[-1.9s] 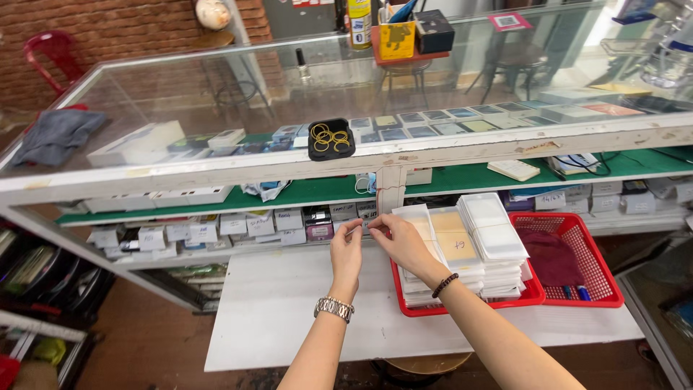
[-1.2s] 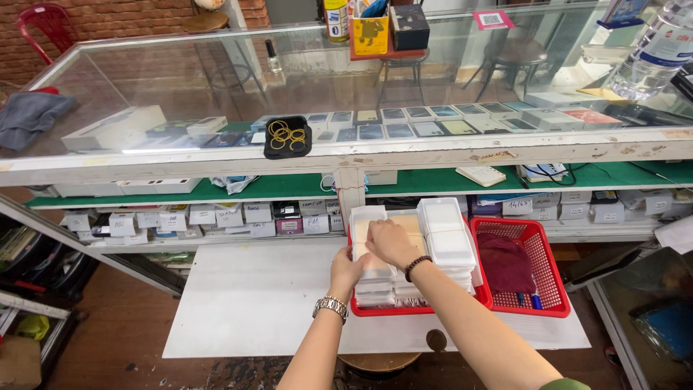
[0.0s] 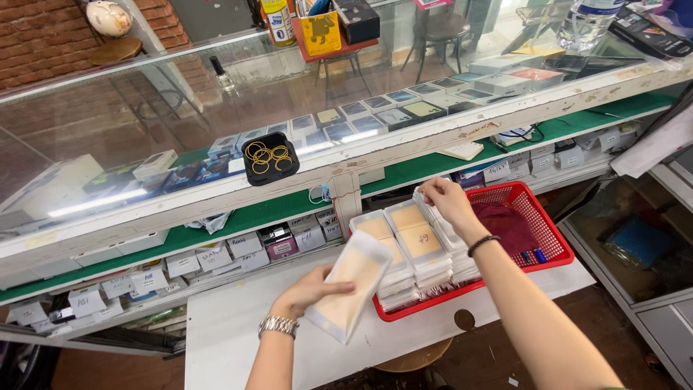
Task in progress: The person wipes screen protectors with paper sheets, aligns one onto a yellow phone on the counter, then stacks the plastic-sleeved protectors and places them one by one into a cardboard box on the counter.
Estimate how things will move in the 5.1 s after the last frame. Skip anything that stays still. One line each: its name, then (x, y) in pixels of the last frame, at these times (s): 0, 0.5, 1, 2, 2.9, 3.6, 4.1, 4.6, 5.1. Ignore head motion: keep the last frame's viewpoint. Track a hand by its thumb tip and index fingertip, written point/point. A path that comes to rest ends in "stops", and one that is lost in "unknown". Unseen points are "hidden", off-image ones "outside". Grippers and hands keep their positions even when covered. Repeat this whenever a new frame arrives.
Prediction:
stack of sleeved screen protectors: (350, 285) (330, 289) (314, 291) (343, 282) stops
yellow and black screen protector: hidden hidden hidden hidden (373, 254) (384, 224) (390, 235) (375, 244) (372, 242)
white protector sleeve: hidden hidden hidden hidden (371, 260) (378, 278) (337, 292) (308, 307) (316, 307)
left hand: (349, 284)/(347, 268) (321, 282)/(323, 282) (306, 284)/(318, 282) (328, 271)/(314, 273) (367, 248)/(371, 253) (377, 258)/(380, 265) (325, 274)/(320, 269) (304, 286)/(306, 287) (316, 281)/(309, 272)
right hand: (418, 188)/(415, 193) (375, 240)/(374, 236) (348, 235)/(344, 238) (350, 238)/(350, 238) (394, 223)/(387, 216) (395, 187)/(390, 195) (389, 209)/(389, 197) (364, 230)/(363, 208) (339, 275)/(338, 264)

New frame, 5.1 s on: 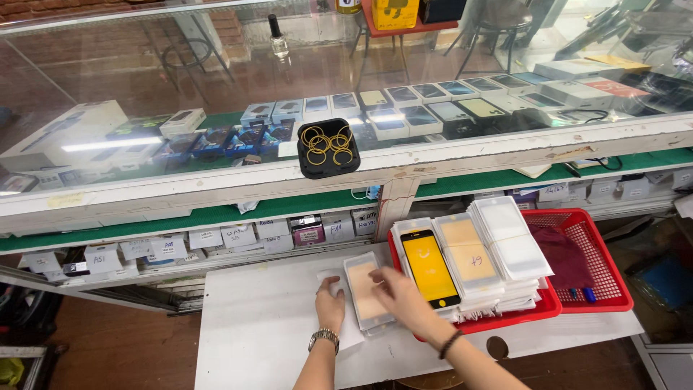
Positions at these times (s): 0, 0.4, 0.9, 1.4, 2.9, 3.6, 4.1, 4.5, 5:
stack of sleeved screen protectors: (368, 290) (366, 284) (365, 279) (368, 305) stops
white protector sleeve: (342, 314) (339, 316) (339, 302) (329, 298) stops
left hand: (344, 286)/(337, 274) (338, 318)/(322, 278) (344, 295)/(333, 273) (292, 314)/(291, 306) unknown
right hand: (375, 291)/(375, 277) (358, 318)/(373, 267) (348, 301)/(365, 258) (299, 315)/(297, 305) unknown

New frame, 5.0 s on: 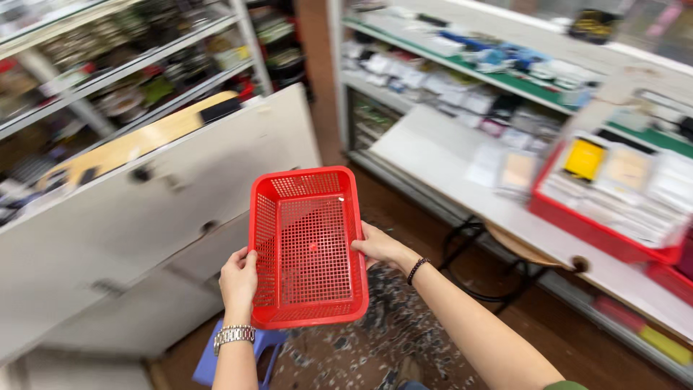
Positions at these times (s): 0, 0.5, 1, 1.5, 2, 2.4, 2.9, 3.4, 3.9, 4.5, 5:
red plastic basket: (307, 246) (445, 184) (451, 148) (460, 151) (483, 149) (483, 149) (483, 149) (483, 149) (483, 149) (497, 174) (503, 166)
stack of sleeved screen protectors: (518, 173) (518, 173) (518, 173) (518, 173) (518, 173) (526, 186) (528, 185) (527, 185) (514, 133) (497, 179) (517, 161)
white protector sleeve: (485, 168) (485, 168) (499, 172) (543, 141) (502, 151) (526, 136) (526, 136) (526, 136) (526, 136) hidden hidden
left hand: (253, 252)/(248, 249) (393, 179)/(389, 174) (411, 139)/(405, 136) (423, 140)/(421, 139) (463, 144)/(457, 128) (545, 201)/(525, 181) (539, 197)/(504, 181) (536, 203)/(497, 197) (514, 146)/(495, 140) (498, 185)/(478, 179) (506, 171)/(505, 173)
right hand: (351, 244)/(342, 226) (500, 193)/(491, 196) (489, 185)/(491, 170) (534, 161)/(539, 163) (497, 168)/(499, 165) (583, 184)/(600, 170) (579, 191)/(597, 179) (586, 192)/(599, 179) (538, 181)/(534, 173) (516, 204)/(518, 201) (531, 163)/(551, 147)

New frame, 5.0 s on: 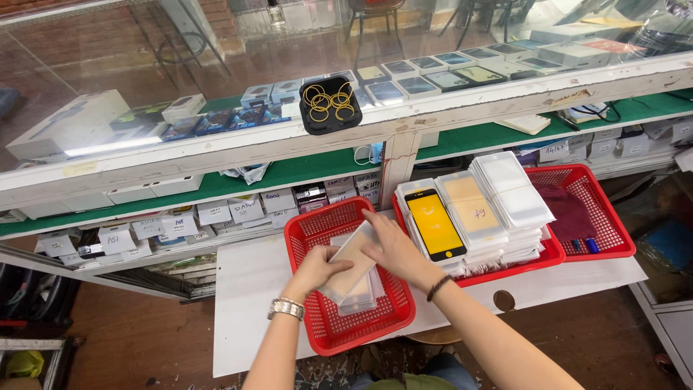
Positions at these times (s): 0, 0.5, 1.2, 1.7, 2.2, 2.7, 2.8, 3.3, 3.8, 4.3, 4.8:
yellow and black screen protector: (351, 262) (353, 243) (421, 215) (425, 224) (427, 221) (435, 220) stops
white protector sleeve: (349, 264) (352, 242) (411, 261) (334, 287) (322, 277) (320, 267) stops
yellow and black screen protector: hidden hidden hidden hidden hidden hidden hidden hidden (349, 238) (397, 219) (430, 220)
white protector sleeve: hidden hidden hidden hidden hidden hidden hidden hidden (349, 237) (405, 229) (356, 276)
left hand: (351, 263)/(350, 258) (346, 217)/(353, 216) (423, 246)/(418, 250) (334, 267)/(323, 259) (340, 255)/(322, 240) (353, 259)/(322, 251) (351, 261)/(320, 250) (349, 262)/(320, 255) (332, 226)/(338, 225) (399, 212)/(401, 212) (349, 252)/(342, 249)
right hand: (367, 250)/(367, 216) (369, 267)/(363, 262) (437, 182)/(431, 185) (416, 193)/(410, 185) (406, 206)/(403, 196) (392, 243)/(390, 241) (392, 244)/(390, 243) (381, 236)/(380, 235) (367, 248)/(365, 234) (416, 200)/(411, 192) (426, 186)/(422, 177)

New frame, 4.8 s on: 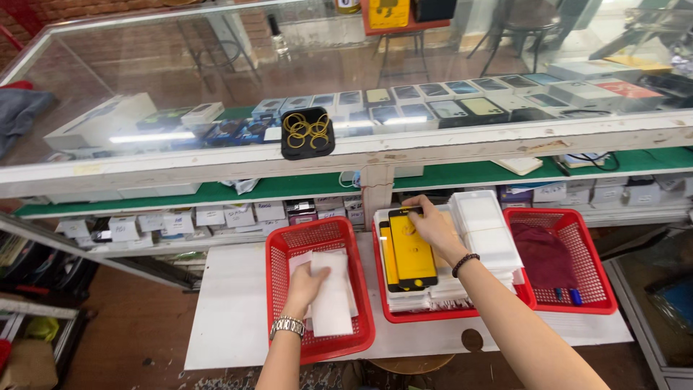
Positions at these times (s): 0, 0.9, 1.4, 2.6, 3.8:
yellow and black screen protector: (413, 248) (405, 259) (402, 257) (402, 259) hidden
white protector sleeve: (330, 294) (304, 303) (303, 304) (298, 281) hidden
yellow and black screen protector: hidden hidden hidden (362, 240) (406, 258)
white protector sleeve: hidden hidden hidden (361, 249) (303, 293)
left hand: (329, 269)/(325, 265) (330, 279)/(306, 273) (326, 276)/(304, 272) (360, 230)/(366, 232) (342, 283)/(313, 261)
right hand: (412, 214)/(410, 205) (408, 240)/(404, 222) (374, 232)/(373, 223) (377, 243)/(376, 236) (397, 225)/(396, 210)

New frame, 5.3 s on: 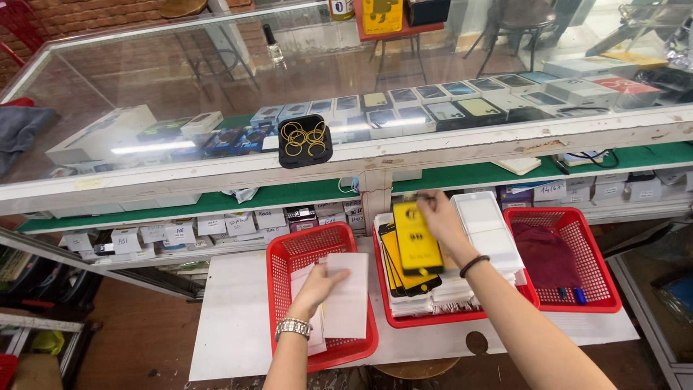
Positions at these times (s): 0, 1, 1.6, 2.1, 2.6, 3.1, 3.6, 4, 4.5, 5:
yellow and black screen protector: (417, 237) (401, 259) (408, 266) (408, 266) hidden hidden hidden hidden hidden hidden
white protector sleeve: (345, 295) (299, 302) (304, 312) (304, 312) hidden hidden hidden hidden hidden hidden
yellow and black screen protector: hidden hidden (332, 252) (363, 241) (411, 257) (394, 260) (394, 259) (405, 263) (405, 263) hidden
white protector sleeve: hidden hidden (315, 248) (368, 266) (341, 307) (296, 297) (293, 307) (293, 307) (293, 307) hidden
yellow and black screen protector: hidden hidden hidden hidden hidden hidden hidden (340, 260) (362, 257) (411, 255)
white protector sleeve: hidden hidden hidden hidden hidden hidden hidden (339, 260) (360, 269) (330, 305)
left hand: (347, 273)/(347, 271) (341, 287)/(310, 272) (311, 228)/(307, 225) (367, 243)/(372, 243) (340, 282)/(338, 277) (347, 289)/(345, 274) (343, 291)/(307, 264) (322, 242)/(326, 238) (361, 249)/(364, 246) (328, 283)/(318, 272)
right hand: (420, 199)/(421, 194) (381, 234)/(380, 225) (351, 263)/(352, 247) (381, 236)/(378, 229) (403, 219)/(410, 208) (389, 234)/(386, 219) (387, 245)/(389, 230) (357, 264)/(362, 245) (377, 237)/(373, 230) (404, 225)/(408, 210)

